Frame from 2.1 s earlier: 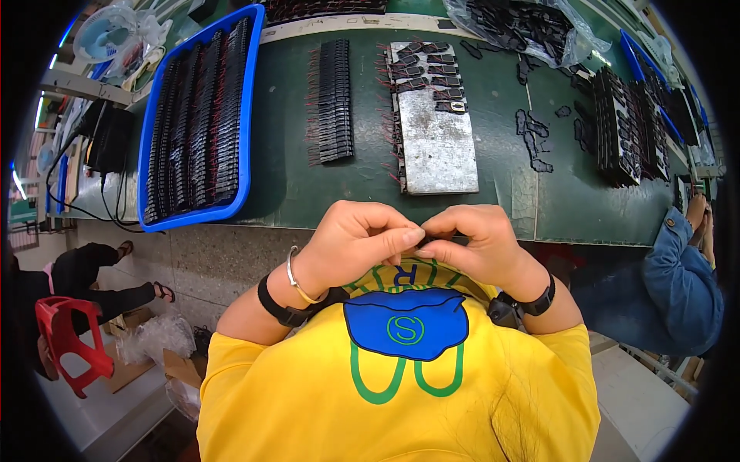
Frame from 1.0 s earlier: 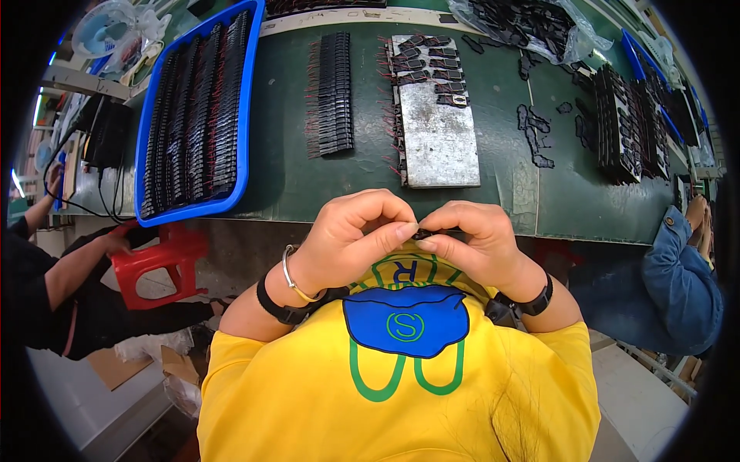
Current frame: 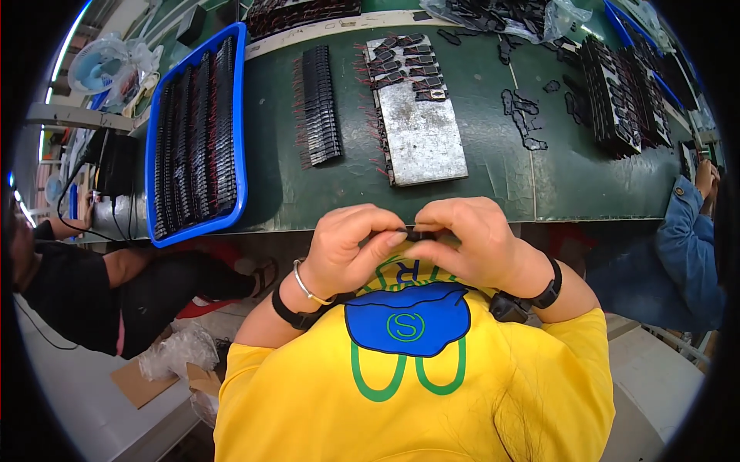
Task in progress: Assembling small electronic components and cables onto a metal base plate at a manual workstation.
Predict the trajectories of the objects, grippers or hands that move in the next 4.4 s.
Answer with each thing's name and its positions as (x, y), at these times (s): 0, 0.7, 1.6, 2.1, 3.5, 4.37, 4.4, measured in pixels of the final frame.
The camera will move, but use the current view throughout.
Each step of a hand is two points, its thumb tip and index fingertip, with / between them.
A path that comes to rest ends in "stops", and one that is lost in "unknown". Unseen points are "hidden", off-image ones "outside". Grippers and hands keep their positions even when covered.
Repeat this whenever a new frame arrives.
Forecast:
black plastic module with red wires: (415, 234) (415, 233) (410, 234) (412, 229) (385, 219) (334, 168) (335, 167)
left hand: (401, 241)/(398, 229) (399, 238)/(402, 217) (401, 244)/(396, 229) (401, 243)/(400, 230) (383, 232)/(386, 215) (326, 179)/(323, 171) (325, 179)/(322, 170)
right hand: (411, 249)/(424, 228) (420, 242)/(425, 229) (417, 242)/(420, 225) (415, 240)/(416, 228) (403, 222)/(404, 210) (445, 168)/(448, 163) (447, 160)/(450, 153)

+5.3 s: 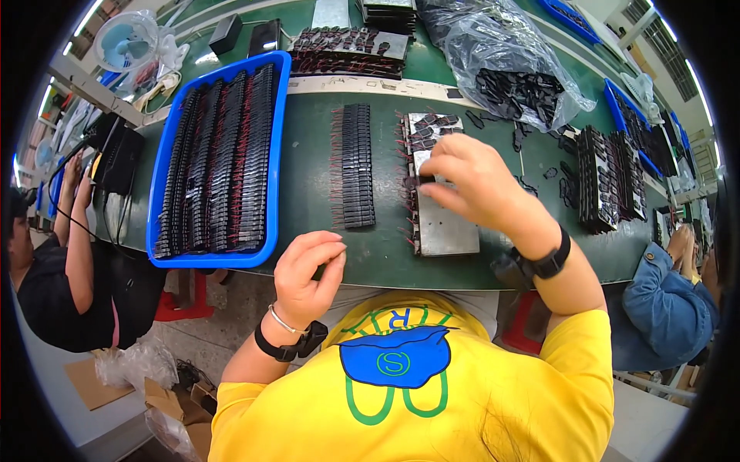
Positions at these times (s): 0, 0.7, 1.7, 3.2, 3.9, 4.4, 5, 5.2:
black plastic module with red wires: (427, 179) (421, 271) (423, 274) (416, 268) (424, 261) (428, 267) stops
flat black plastic cover: (532, 225) (532, 225) (532, 225) (532, 225) (515, 221) (508, 216) (522, 238) (526, 239)
left hand: (344, 255)/(343, 244) (402, 261)/(405, 255) (406, 281)/(413, 271) (391, 258)/(395, 261) (403, 252)/(404, 260) (400, 266)/(405, 263) (402, 273)/(407, 265) (402, 277)/(407, 268)
right hand: (429, 192)/(426, 175) (420, 283)/(422, 261) (427, 282)/(430, 269) (541, 233)/(546, 219) (519, 228)/(524, 216) (515, 224)/(513, 209) (531, 236)/(532, 228) (533, 246)/(534, 237)

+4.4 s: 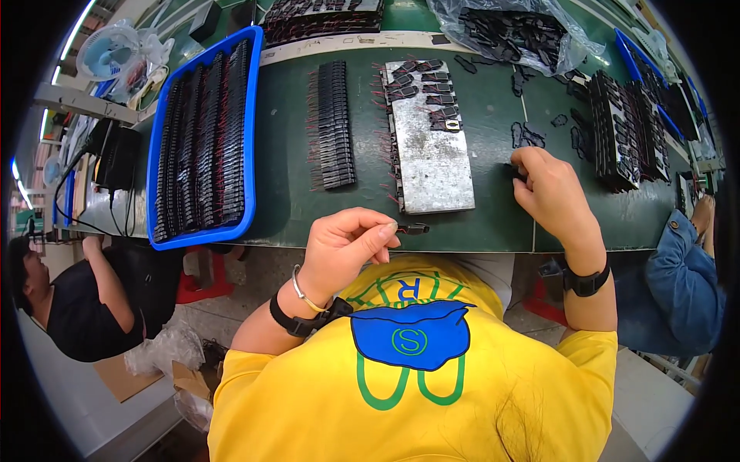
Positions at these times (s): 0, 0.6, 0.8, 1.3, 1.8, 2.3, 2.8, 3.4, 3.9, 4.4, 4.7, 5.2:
flat black plastic cover: (512, 170) (530, 195) (534, 196) (529, 198) (529, 198) (529, 198) (529, 198) (529, 198) (531, 196) (533, 195) (535, 207) (416, 225)
left hand: (385, 228)/(392, 225) (388, 236)/(394, 227) (388, 240)/(394, 230) (395, 248)/(394, 238) (395, 249)/(394, 239) (397, 248)/(396, 238) (387, 243)/(391, 233) (388, 242)/(393, 229) (384, 235)/(387, 225) (376, 233)/(382, 226) (384, 223)/(393, 221) (393, 218)/(405, 221)
right hand: (522, 179)/(518, 161) (540, 193)/(541, 184) (542, 204)/(542, 193) (420, 255)/(410, 225) (419, 248)/(408, 222) (418, 244)/(408, 218) (418, 241)/(411, 218) (419, 241)/(414, 213) (504, 220)/(508, 196) (536, 206)/(536, 187) (536, 218)/(538, 199) (434, 240)/(429, 228)

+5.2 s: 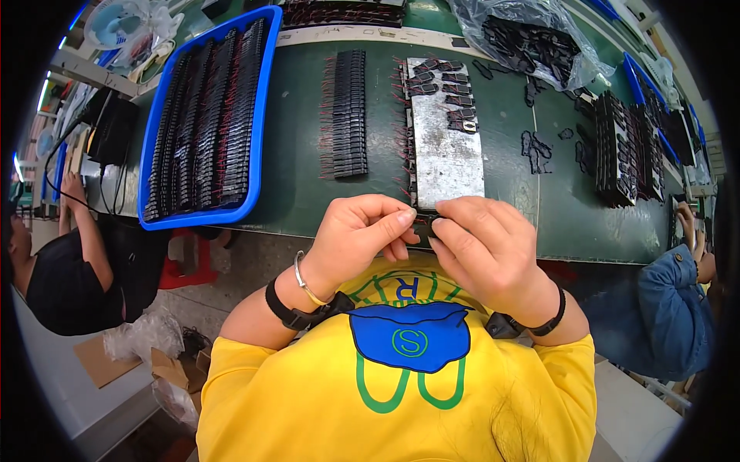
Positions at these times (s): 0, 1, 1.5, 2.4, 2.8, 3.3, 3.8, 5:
black plastic module with red wires: (423, 223) (424, 231) (416, 244) (423, 255) (418, 257) (417, 253) (413, 241) (414, 234)
flat black plastic cover: (436, 219) (428, 228) (421, 241) (427, 252) (422, 255) (423, 252) (423, 240) (428, 232)
left hand: (405, 213)/(415, 217) (410, 227)/(418, 226) (401, 249)/(403, 237) (413, 264)/(414, 249) (410, 267)/(410, 252) (404, 263)/(404, 246) (406, 254)/(410, 230) (406, 241)/(411, 218)
right hand: (445, 237)/(445, 224) (445, 237)/(444, 222) (438, 248)/(448, 218) (431, 265)/(437, 249) (425, 263)/(432, 254) (421, 264)/(429, 248) (424, 251)/(432, 242) (426, 240)/(432, 235)

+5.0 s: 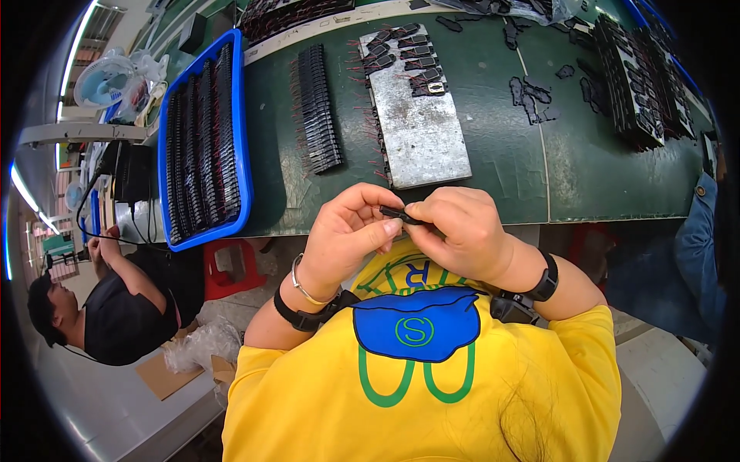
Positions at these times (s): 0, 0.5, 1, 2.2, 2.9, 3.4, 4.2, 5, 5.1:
black plastic module with red wires: (401, 216) (401, 230) (401, 227) (400, 222) (404, 216) (423, 216) (426, 221) (436, 217) (436, 217)
flat black plastic cover: (404, 214) (403, 232) (407, 229) (484, 176) (525, 139) (549, 144) stops
left hand: (393, 225)/(396, 200) (397, 244)/(402, 213) (395, 240)/(397, 212) (382, 227)/(394, 201) (386, 220)/(398, 195) (399, 225)/(412, 198) (397, 227)/(398, 216) (404, 230)/(415, 209) (404, 229)/(416, 210)
right hand: (416, 220)/(417, 214) (419, 250)/(408, 225) (418, 241)/(416, 219) (490, 194)/(494, 173) (540, 154)/(540, 150) (436, 226)/(429, 201) (432, 229)/(431, 205) (435, 222)/(440, 208) (435, 222)/(440, 208)

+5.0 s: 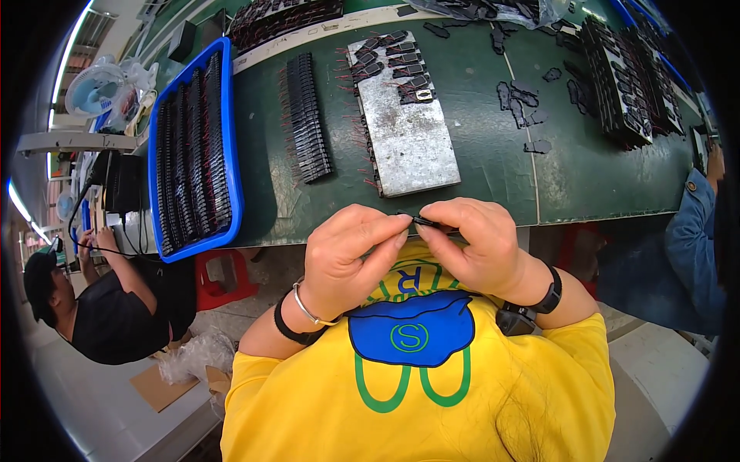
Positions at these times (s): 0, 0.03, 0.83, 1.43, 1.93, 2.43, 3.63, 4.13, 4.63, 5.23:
black plastic module with red wires: (425, 223) (426, 223) (413, 213) (425, 218) (417, 213) (412, 221) (406, 219) (411, 206) (401, 210) (403, 215)
flat black plastic cover: (536, 147) (536, 147) (536, 147) (536, 147) (536, 147) (536, 147) (538, 148) (436, 221) (397, 208) (398, 212)
left hand: (394, 237)/(405, 216) (394, 236)/(405, 216) (398, 232)/(416, 220) (410, 233)/(403, 192) (398, 210)/(403, 197) (389, 210)/(401, 213) (375, 206)/(385, 206) (380, 197)/(390, 197) (383, 198)/(400, 195) (384, 208)/(399, 202)
right hand: (425, 228)/(429, 214) (425, 228)/(430, 213) (428, 223)/(422, 212) (435, 222)/(425, 205) (433, 219)/(425, 208) (429, 231)/(423, 218) (549, 156)/(548, 141) (456, 227)/(449, 205) (426, 218)/(418, 199) (433, 225)/(421, 200)

